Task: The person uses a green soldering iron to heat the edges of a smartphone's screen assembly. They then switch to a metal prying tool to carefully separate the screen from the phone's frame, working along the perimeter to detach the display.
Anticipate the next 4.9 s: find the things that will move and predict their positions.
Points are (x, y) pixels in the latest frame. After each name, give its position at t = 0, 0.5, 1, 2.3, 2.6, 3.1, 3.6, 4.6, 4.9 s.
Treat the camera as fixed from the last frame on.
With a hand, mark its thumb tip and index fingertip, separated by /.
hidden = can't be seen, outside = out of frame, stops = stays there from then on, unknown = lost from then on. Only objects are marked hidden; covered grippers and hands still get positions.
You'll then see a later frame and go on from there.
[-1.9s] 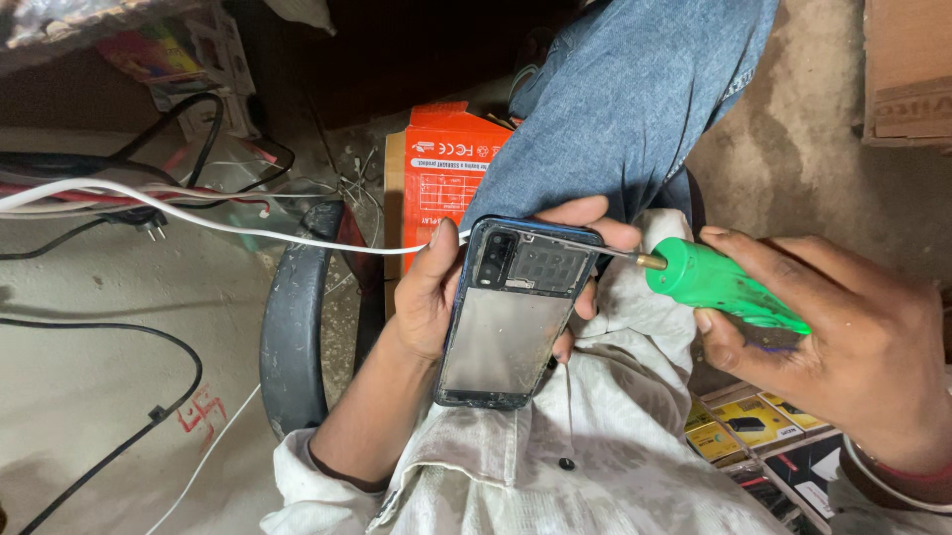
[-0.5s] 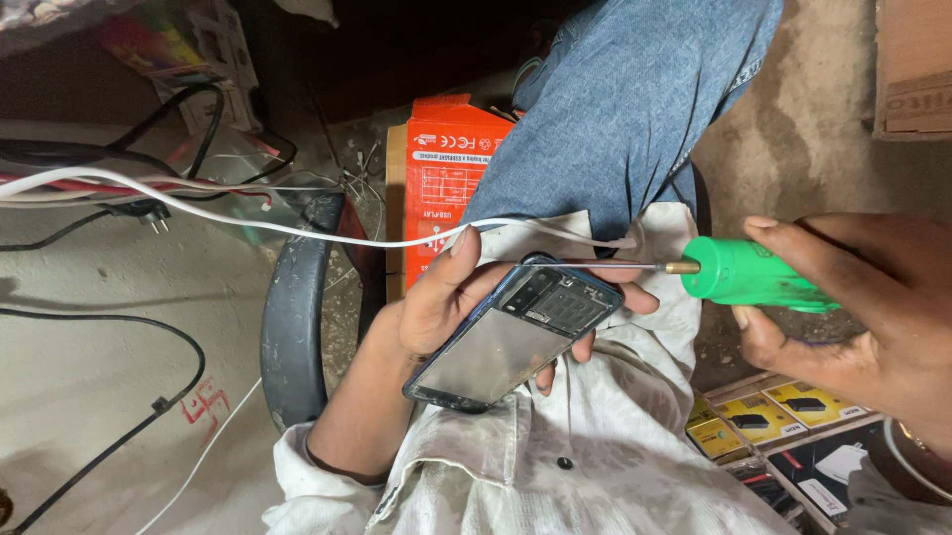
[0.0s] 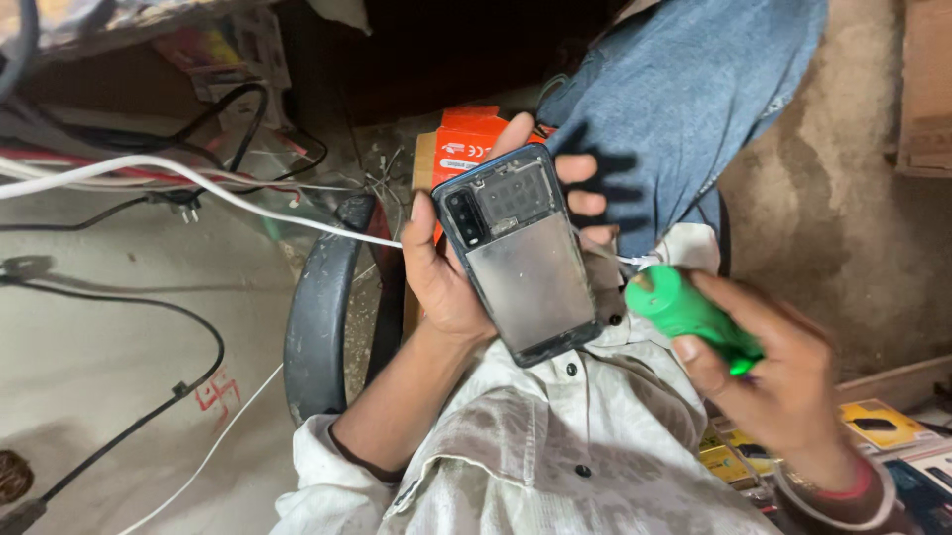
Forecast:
smartphone frame with silver plate: (519, 256) (524, 248) (612, 286) (497, 174) (493, 174) (495, 175) stops
green soldering iron tool: (684, 315) (667, 315) (803, 238) (632, 351) (630, 351) (629, 348) (624, 344) (624, 336) (623, 335)
left hand: (411, 195)/(526, 133) (378, 222)/(489, 152) (555, 321)/(648, 304) (509, 230)/(564, 178) (507, 229)/(564, 174) (510, 232)/(550, 178) (515, 237)/(550, 180) (515, 238)/(555, 183) (516, 241)/(558, 183)
right hand: (682, 339)/(702, 277) (602, 332)/(633, 307) (713, 264)/(762, 233) (632, 372)/(652, 326) (631, 372)/(650, 327) (628, 370)/(645, 323) (623, 362)/(640, 320) (622, 357)/(639, 313) (621, 354)/(639, 310)

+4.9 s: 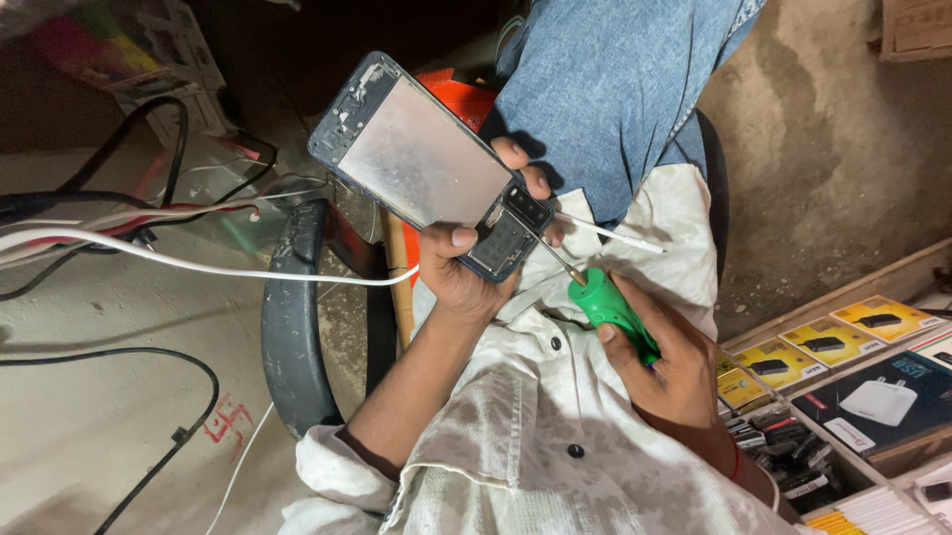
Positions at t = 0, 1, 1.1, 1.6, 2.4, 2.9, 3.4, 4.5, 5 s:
smartphone frame with silver plate: (430, 166) (434, 168) (433, 167) (389, 154) (392, 157) (410, 151) (507, 181) (540, 209) (540, 205)
green soldering iron tool: (604, 305) (604, 303) (604, 302) (607, 309) (620, 307) (619, 307) (683, 311) (733, 315) (744, 312)
left hand: (462, 233)/(499, 157) (465, 234)/(505, 155) (464, 232)/(511, 160) (417, 217)/(455, 135) (417, 222)/(455, 130) (418, 219)/(492, 147) (425, 200)/(562, 204) (448, 217)/(586, 223) (452, 212)/(586, 217)
right hand: (605, 326)/(618, 275) (606, 326)/(615, 271) (606, 325)/(616, 272) (607, 331)/(619, 277) (623, 327)/(634, 280) (620, 329)/(631, 280) (684, 328)/(695, 277) (742, 345)/(742, 281) (754, 347)/(743, 274)

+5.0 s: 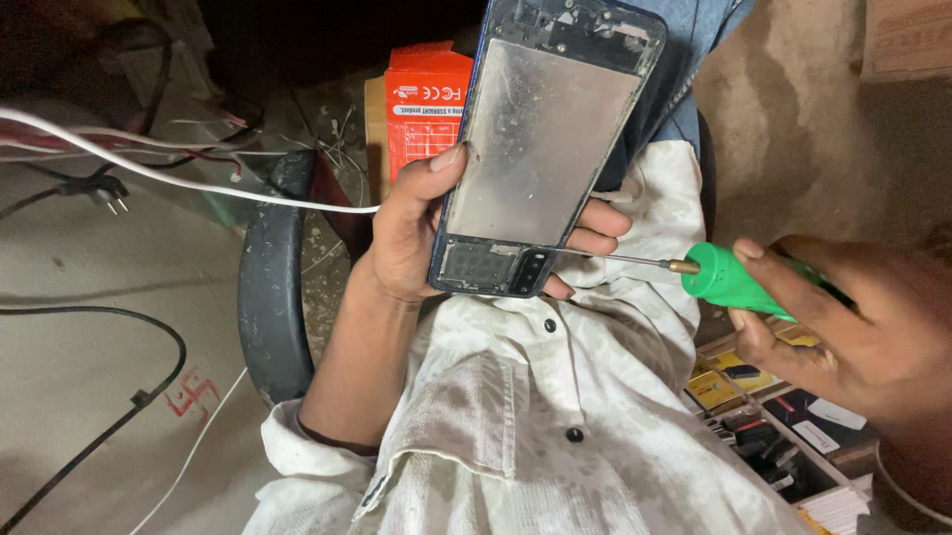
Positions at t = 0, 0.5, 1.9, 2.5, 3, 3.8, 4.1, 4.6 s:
smartphone frame with silver plate: (540, 146) (556, 158) (325, 93) (406, 83) (368, 80) (381, 84) (391, 82) (416, 82)
green soldering iron tool: (732, 279) (719, 281) (586, 255) (562, 274) (557, 295) (556, 295) (555, 292) (553, 286)
left hand: (449, 140)/(583, 168) (472, 150)/(593, 176) (249, 172)/(336, 25) (316, 108)/(462, 64) (298, 123)/(438, 60) (317, 122)/(447, 65) (327, 123)/(449, 67) (352, 123)/(473, 75)
right hand: (738, 318)/(734, 238) (732, 323)/(717, 240) (589, 281)/(602, 220) (568, 300)/(571, 235) (563, 321)/(568, 257) (560, 321)/(567, 257) (558, 320)/(567, 258) (554, 314)/(567, 247)

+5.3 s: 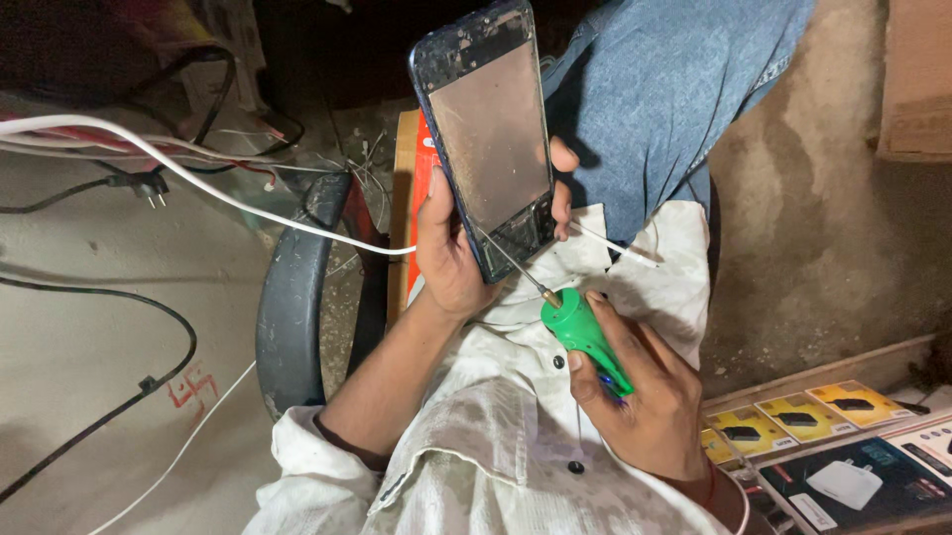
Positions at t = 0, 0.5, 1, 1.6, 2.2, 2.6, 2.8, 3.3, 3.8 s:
smartphone frame with silver plate: (488, 140) (494, 137) (498, 139) (504, 141) (489, 137) (497, 137) (501, 140) (509, 145) (550, 160)
green soldering iron tool: (577, 327) (581, 331) (580, 326) (580, 325) (576, 331) (576, 325) (576, 322) (578, 318) (607, 294)
left hand: (425, 167)/(541, 149) (428, 147)/(538, 141) unknown
right hand: (575, 355)/(597, 292) (577, 357)/(596, 296) (579, 354)/(598, 292) (579, 351)/(598, 289) (576, 356)/(592, 296) (576, 351)/(595, 292) (575, 349)/(596, 287) (576, 344)/(598, 282) (602, 322)/(631, 262)

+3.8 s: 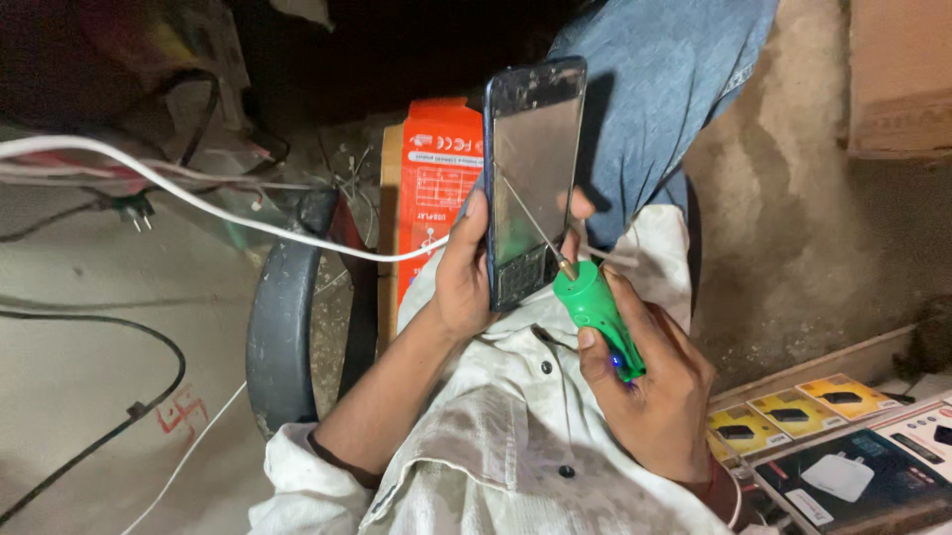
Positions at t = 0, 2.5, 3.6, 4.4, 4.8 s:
smartphone frame with silver plate: (531, 181) (552, 272) (536, 283) (534, 289) (541, 293)
green soldering iron tool: (592, 306) outside hidden hidden hidden
thin metal prying tool: hidden hidden (667, 263) (629, 274) (671, 278)
left hand: (467, 191)/(567, 207) (491, 206)/(574, 168) (472, 206)/(550, 182) (473, 209)/(565, 198) (477, 212)/(568, 197)

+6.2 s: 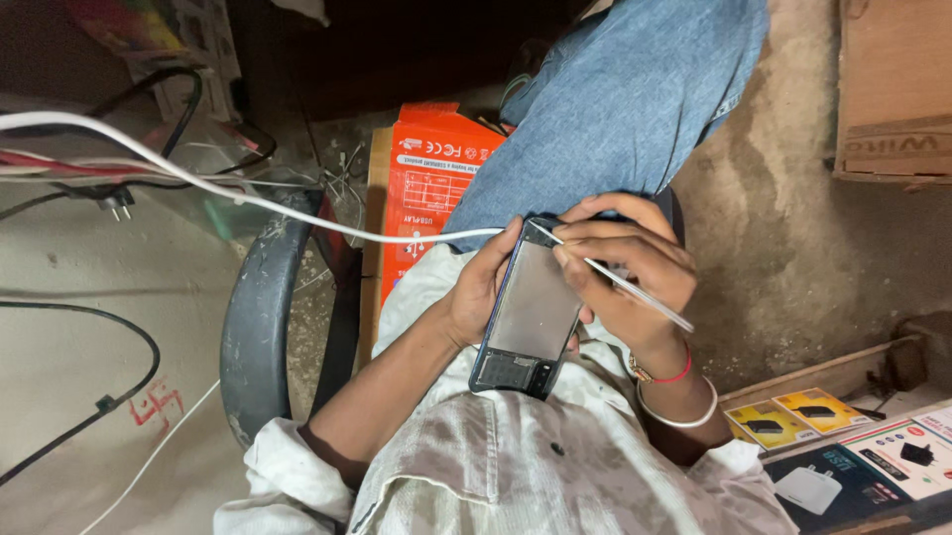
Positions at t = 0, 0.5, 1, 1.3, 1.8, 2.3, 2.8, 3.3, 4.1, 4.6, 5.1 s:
thin metal prying tool: (613, 276) (597, 321) (594, 329) (616, 299) (572, 380) (587, 325) (594, 354) (574, 420) (605, 288) (613, 288) (573, 337)
left hand: (511, 222)/(581, 271) (519, 221)/(590, 245) (516, 224)/(587, 244) (521, 223)/(590, 274) (527, 224)/(601, 242) (523, 219)/(593, 250) (526, 231)/(592, 259) (531, 225)/(605, 248) (526, 208)/(595, 247) (537, 213)/(591, 272) (536, 208)/(604, 227)
right hand: (563, 262)/(574, 252) (540, 300)/(554, 289) (539, 310)/(550, 299) (552, 277)/(565, 268) (517, 352)/(526, 350) (540, 307)/(546, 299) (532, 325)/(540, 314) (511, 371)/(521, 365) (569, 271)/(573, 246) (575, 267)/(587, 258) (532, 329)/(541, 313)

